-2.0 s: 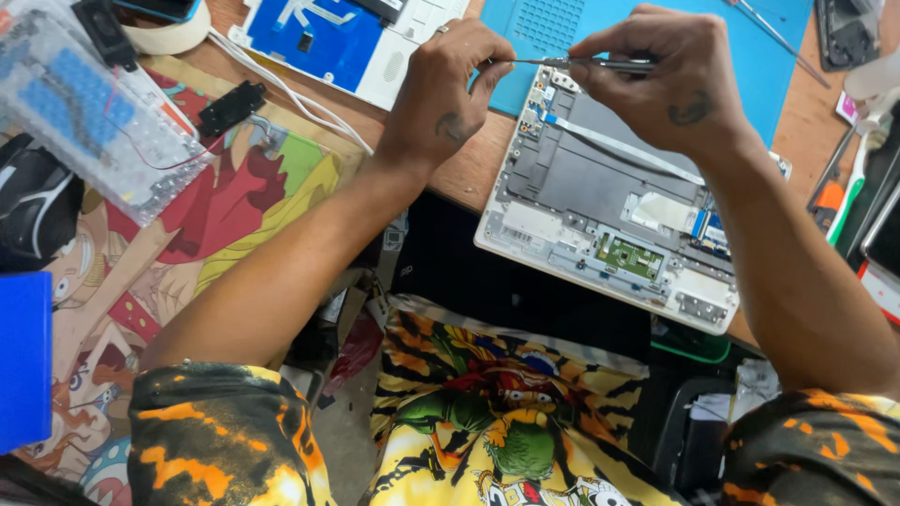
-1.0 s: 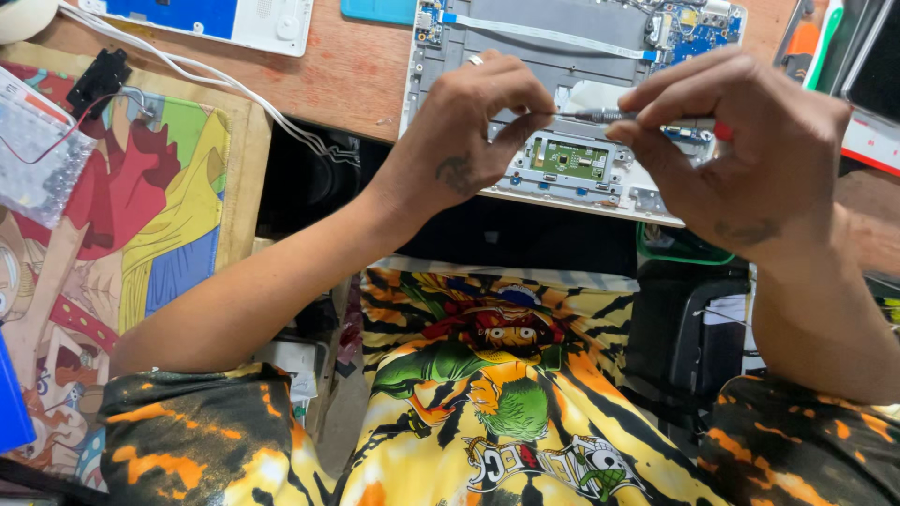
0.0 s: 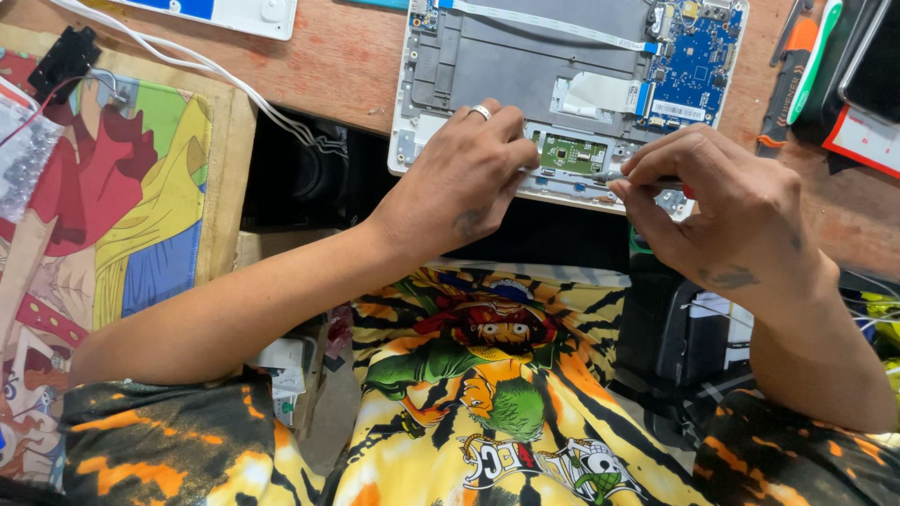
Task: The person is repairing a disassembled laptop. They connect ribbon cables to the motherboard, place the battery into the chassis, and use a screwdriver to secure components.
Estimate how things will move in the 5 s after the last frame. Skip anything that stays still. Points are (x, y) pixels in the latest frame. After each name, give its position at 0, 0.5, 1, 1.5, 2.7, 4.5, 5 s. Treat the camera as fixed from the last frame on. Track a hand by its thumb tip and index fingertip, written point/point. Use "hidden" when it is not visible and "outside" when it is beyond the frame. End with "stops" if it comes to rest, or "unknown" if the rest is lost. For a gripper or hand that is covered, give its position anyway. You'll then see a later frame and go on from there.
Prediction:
silver precision screwdriver with red cap: (633, 180) (623, 175) (613, 160) (611, 152) (624, 164) outside outside
left hand: (510, 174)/(520, 167) (515, 182)/(520, 176) (527, 177)/(523, 169) stops
right hand: (616, 185)/(640, 169) (610, 184)/(627, 167) (595, 176)/(594, 127) (586, 159)/(598, 136) (594, 184)/(611, 151) (755, 13)/(762, 1) (740, 12)/(748, 4)

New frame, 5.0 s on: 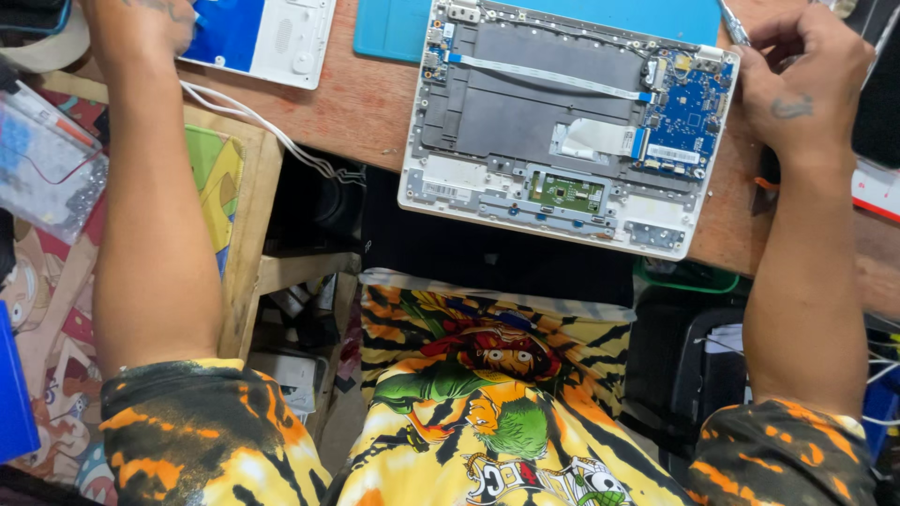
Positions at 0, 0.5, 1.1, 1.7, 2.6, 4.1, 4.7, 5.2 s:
silver precision screwdriver with red cap: (735, 25) (740, 32) (764, 51) stops
short white ribbon cable with blue ends: hidden (241, 10) (573, 153) (572, 152) (565, 173) stops
right hand: (755, 54)/(762, 47) (773, 50)/(781, 55) (665, 117)/(674, 103) (604, 157)/(612, 134) (579, 187)/(579, 165) (587, 195)/(589, 177) (587, 194)/(590, 176) (585, 188)/(585, 168)

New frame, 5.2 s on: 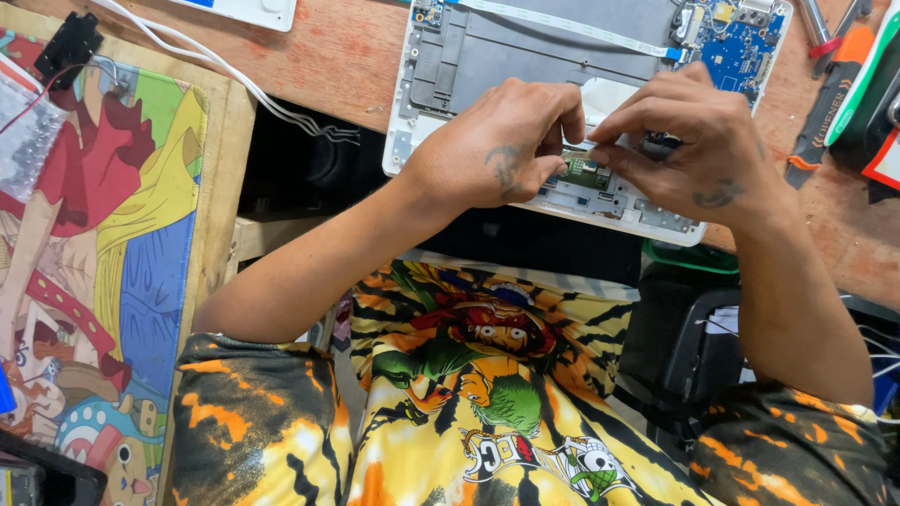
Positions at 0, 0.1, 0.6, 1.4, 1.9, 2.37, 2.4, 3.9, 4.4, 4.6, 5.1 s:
short white ribbon cable with blue ends: (578, 148) (578, 149) (565, 153) (570, 153) (589, 152) (593, 145) (594, 144) (602, 141) (592, 142) stops
left hand: (560, 165)/(568, 134) (561, 167)/(570, 133) (556, 165)/(569, 132) (564, 161)/(571, 133) (577, 154)/(574, 142) (581, 153)/(575, 140) (581, 154)/(576, 140) (586, 176)/(589, 160) (588, 145)/(585, 138) (584, 146)/(581, 141) (589, 151)/(578, 142)
right hand: (592, 159)/(594, 137) (613, 149)/(614, 132) (555, 212)/(554, 193) (587, 204)/(586, 191) (611, 165)/(618, 148) (602, 157)/(610, 148) (601, 157)/(610, 147) (607, 149)/(614, 144) (602, 153)/(611, 143) (600, 155)/(605, 145) (597, 159)/(605, 150)

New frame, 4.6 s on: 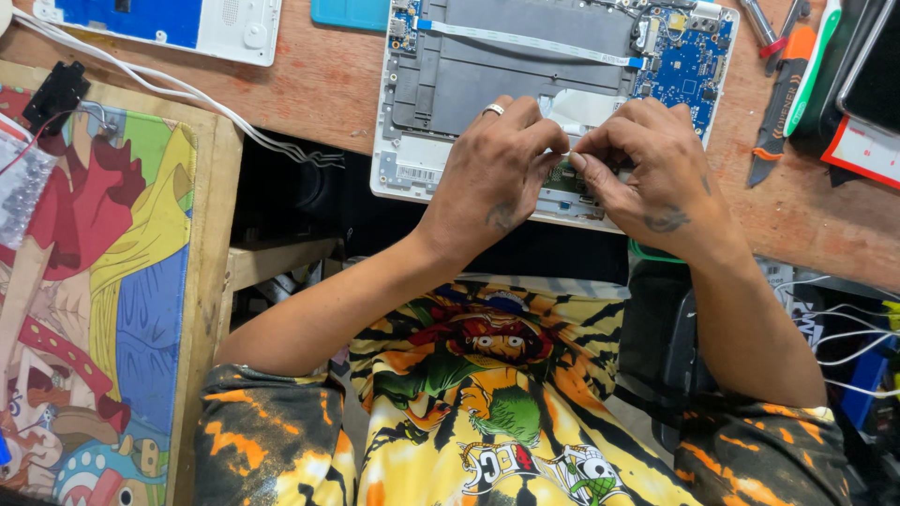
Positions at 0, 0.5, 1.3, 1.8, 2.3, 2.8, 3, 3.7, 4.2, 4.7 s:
left hand: (558, 157)/(555, 153) (563, 162)/(551, 154) (565, 159)/(554, 157) (559, 158)/(552, 156) (559, 161)/(555, 157) (553, 168)/(553, 156) (551, 168)/(550, 158) (555, 173)/(553, 163) (564, 168)/(554, 160) (565, 181)/(565, 170)
right hand: (575, 165)/(580, 154) (573, 169)/(580, 159) (591, 177)/(580, 156) (587, 174)/(584, 159) (587, 175)/(583, 158) stops

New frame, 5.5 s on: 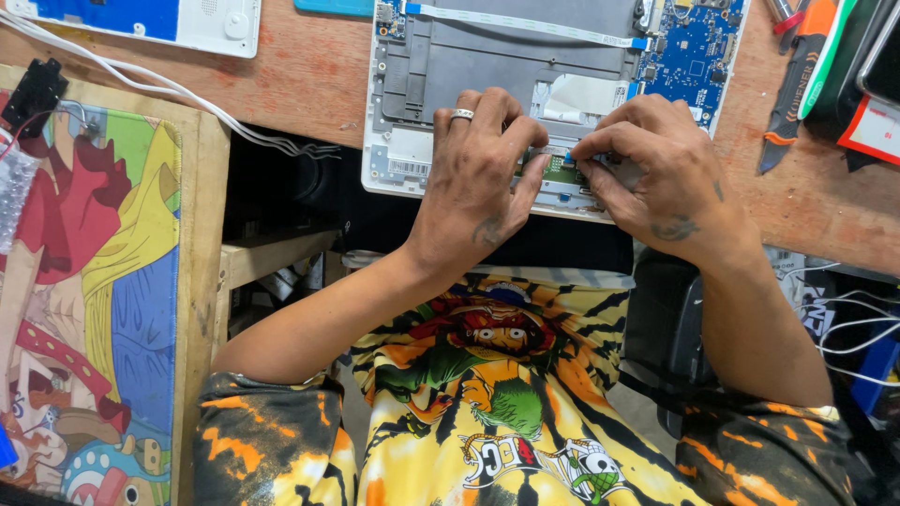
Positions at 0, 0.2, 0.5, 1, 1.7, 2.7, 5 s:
short white ribbon cable with blue ends: (560, 150) (560, 151) (559, 150) (560, 150) (560, 151) (562, 148) (526, 134)
right hand: (587, 172)/(583, 151) (585, 172)/(580, 154) (584, 173)/(579, 156) (585, 173)/(580, 158) (581, 170)/(577, 158) (576, 160)/(581, 150) (697, 100)/(701, 97)

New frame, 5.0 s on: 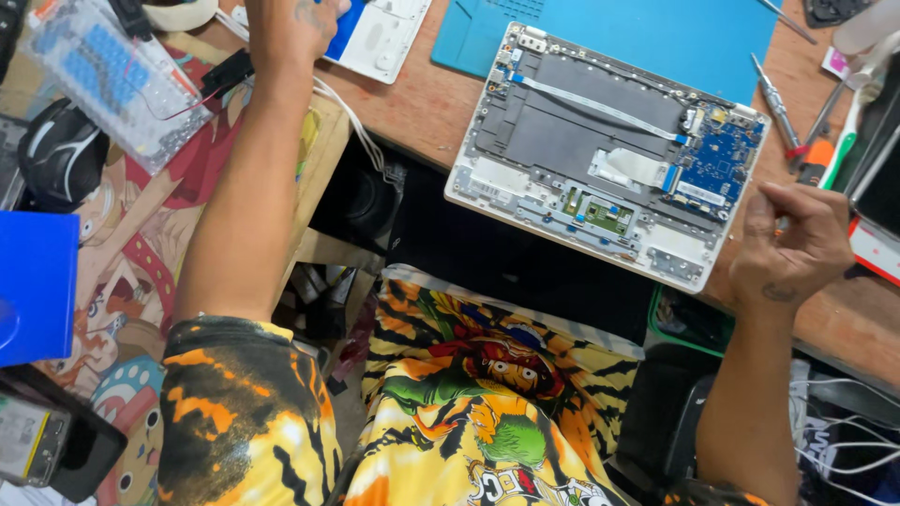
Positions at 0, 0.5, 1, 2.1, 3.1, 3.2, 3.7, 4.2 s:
longer bent grey ribbon cable with blue ends: hidden hidden hidden (702, 173) (709, 202) (708, 202) (688, 207) (664, 224)
right hand: (764, 195)/(769, 193) (765, 194)/(773, 194) (769, 193)/(775, 193) (769, 194)/(779, 188) (696, 244)/(704, 228) (697, 235)/(708, 216) (688, 210)/(703, 204) (666, 229)/(677, 220)

